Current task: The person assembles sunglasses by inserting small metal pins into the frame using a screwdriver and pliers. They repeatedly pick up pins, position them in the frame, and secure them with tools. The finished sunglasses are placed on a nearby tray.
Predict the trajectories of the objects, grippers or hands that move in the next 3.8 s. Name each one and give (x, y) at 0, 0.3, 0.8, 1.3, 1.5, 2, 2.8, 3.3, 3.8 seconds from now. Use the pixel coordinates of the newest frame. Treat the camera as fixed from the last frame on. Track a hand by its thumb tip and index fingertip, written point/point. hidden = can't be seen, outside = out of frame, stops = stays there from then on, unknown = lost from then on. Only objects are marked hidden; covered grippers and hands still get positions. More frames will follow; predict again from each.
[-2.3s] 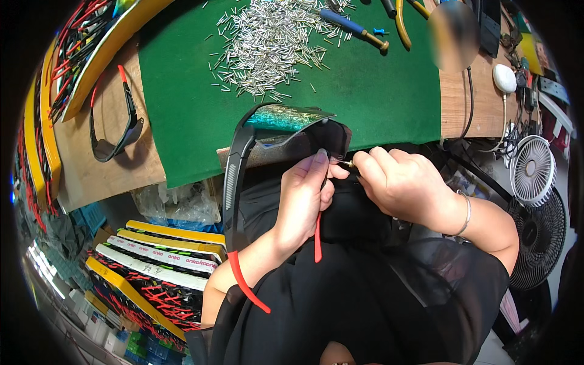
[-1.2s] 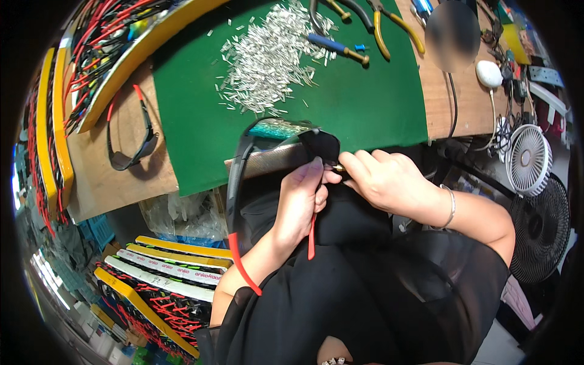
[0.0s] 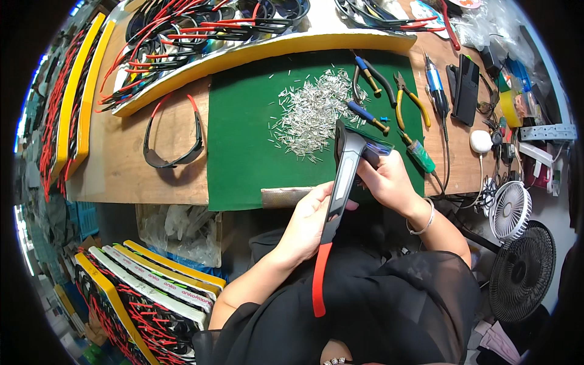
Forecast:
black sunglasses with red temple tips: (358, 146) (327, 154) (306, 172) (308, 174) (308, 180) (319, 194) (311, 189) (307, 188) (305, 189)
blue and brass screwdriver: (367, 74) (367, 74) (367, 74) (367, 74) (366, 73) (392, 171) (362, 210) stops
left hand: (335, 196)/(343, 185) (338, 200)/(348, 200) (338, 207)/(348, 212) (336, 205)/(347, 215) (336, 205)/(346, 213) (333, 209)/(344, 216) (332, 204)/(343, 213) stops
right hand: (351, 165)/(347, 163) (342, 176)/(343, 179) (360, 121)/(367, 111) (423, 123)/(424, 120) (380, 85)/(384, 78) (393, 178)/(392, 168) (365, 213)/(363, 205) stops

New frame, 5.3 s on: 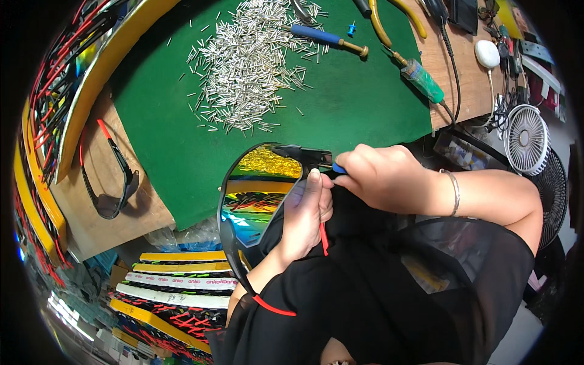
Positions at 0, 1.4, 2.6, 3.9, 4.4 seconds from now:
black sunglasses with red temple tips: (269, 173) (272, 117) (200, 163) hidden hidden
black sunglasses with red temple tips: (117, 203) (117, 203) (121, 199) (304, 161) (255, 144)
blue and brass screwdriver: (340, 169) (349, 68) stops
left hand: (312, 170)/(329, 185) (296, 170)/(299, 157) (147, 166)/(127, 161) (311, 231)/(314, 216) (290, 170)/(280, 135)
right hand: (345, 176)/(359, 174) (297, 145)/(295, 140) (243, 173)/(221, 157) (348, 251)/(348, 239) (331, 260)/(330, 250)

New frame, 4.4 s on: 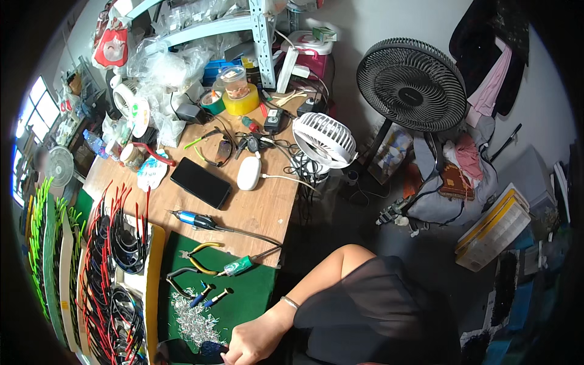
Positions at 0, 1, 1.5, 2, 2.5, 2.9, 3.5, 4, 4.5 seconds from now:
black sunglasses with red temple tips: (192, 351) (223, 345) (220, 347) (222, 353) (231, 349) (231, 350) (238, 351) stops
blue and brass screwdriver: (215, 298) (215, 298) (215, 298) (215, 298) (210, 299) (264, 329) (266, 327) (263, 329) (260, 333)
left hand: (215, 351)/(214, 342) (255, 340)/(256, 335) (263, 341)/(265, 335) (259, 340)/(268, 335) stops
right hand: outside (243, 338)/(230, 333) (239, 335)/(235, 332) (240, 341)/(235, 336) (221, 298)/(213, 294) (268, 327)/(262, 326) (270, 327)/(268, 325) (267, 328)/(267, 323) (261, 331)/(271, 324)

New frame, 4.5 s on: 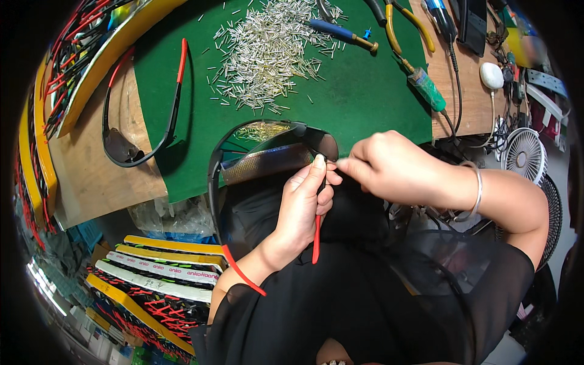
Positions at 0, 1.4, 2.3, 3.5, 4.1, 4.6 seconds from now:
black sunglasses with red temple tips: (272, 141) (266, 160) (271, 155) (273, 149) stops
blue and brass screwdriver: (341, 164) (339, 157) (343, 154) (346, 154) (345, 153) (353, 156)
left hand: (317, 158)/(333, 170) (314, 162)/(328, 182) (316, 159)/(327, 179) stops
right hand: (348, 166)/(363, 173) (346, 170)/(356, 157) (347, 163)/(363, 154) stops

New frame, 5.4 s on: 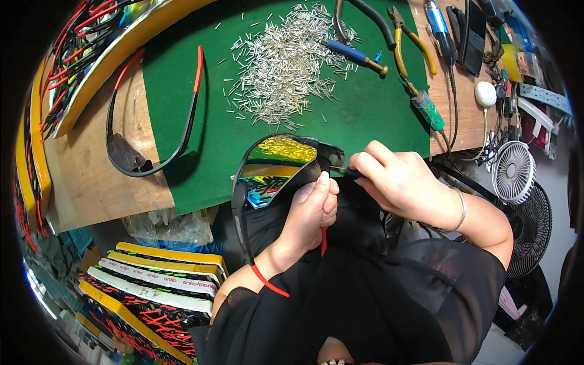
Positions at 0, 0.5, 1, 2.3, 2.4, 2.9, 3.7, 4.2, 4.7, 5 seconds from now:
black sunglasses with red temple tips: hidden hidden hidden (278, 162) (278, 164) (279, 164) (263, 138) (269, 153) (239, 167) (229, 152)
blue and brass screwdriver: (354, 173) (357, 171) (352, 172) (358, 172) (354, 170) (358, 172) (386, 131) (352, 74) stops
right hand: (360, 185)/(369, 170) (365, 177)/(372, 168) (359, 184)/(372, 172) (360, 182)/(374, 169) (361, 182)/(374, 169) (360, 183)/(372, 168) (387, 140)/(389, 123) (335, 161)/(331, 126) (378, 103)/(382, 67) (392, 58)/(411, 51)

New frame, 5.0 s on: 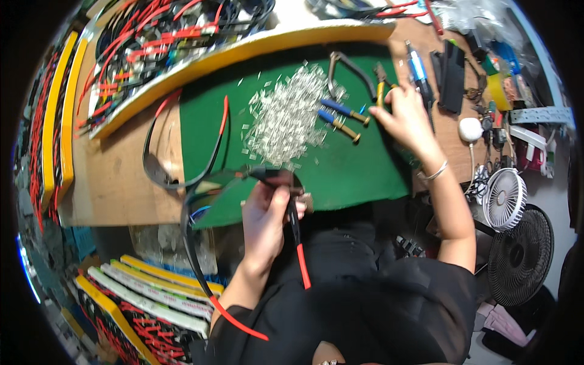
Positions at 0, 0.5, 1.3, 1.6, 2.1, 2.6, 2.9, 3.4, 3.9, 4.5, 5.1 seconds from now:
black sunglasses with red temple tips: (242, 181) (224, 173) (248, 215) (242, 215) (246, 206) (268, 234) (254, 220) (259, 190) (278, 236) (278, 241) (276, 216)
yellow-handled pliers: (383, 88) (392, 170) (324, 225) (323, 224) (327, 226) (330, 225) (331, 225) (341, 246) (346, 255) (347, 261) (346, 269)
left hand: (284, 185)/(288, 181) (271, 177)/(271, 174) (277, 197)/(277, 195) (281, 196)/(280, 194) (280, 196)/(279, 193) (280, 200)/(285, 199) (277, 193)/(282, 195) (299, 223)/(301, 221) (304, 237)/(302, 232) (304, 242)/(306, 236) (308, 248)/(306, 249)
right hand: (378, 110)/(395, 101) (384, 192)/(386, 154) (325, 241)/(318, 212) (325, 241)/(316, 214) (327, 243)/(320, 218) (332, 241)/(323, 216) (335, 243)/(325, 216) (352, 255)/(337, 234) (356, 274)/(343, 257) (358, 276)/(344, 257) (360, 281)/(345, 261)

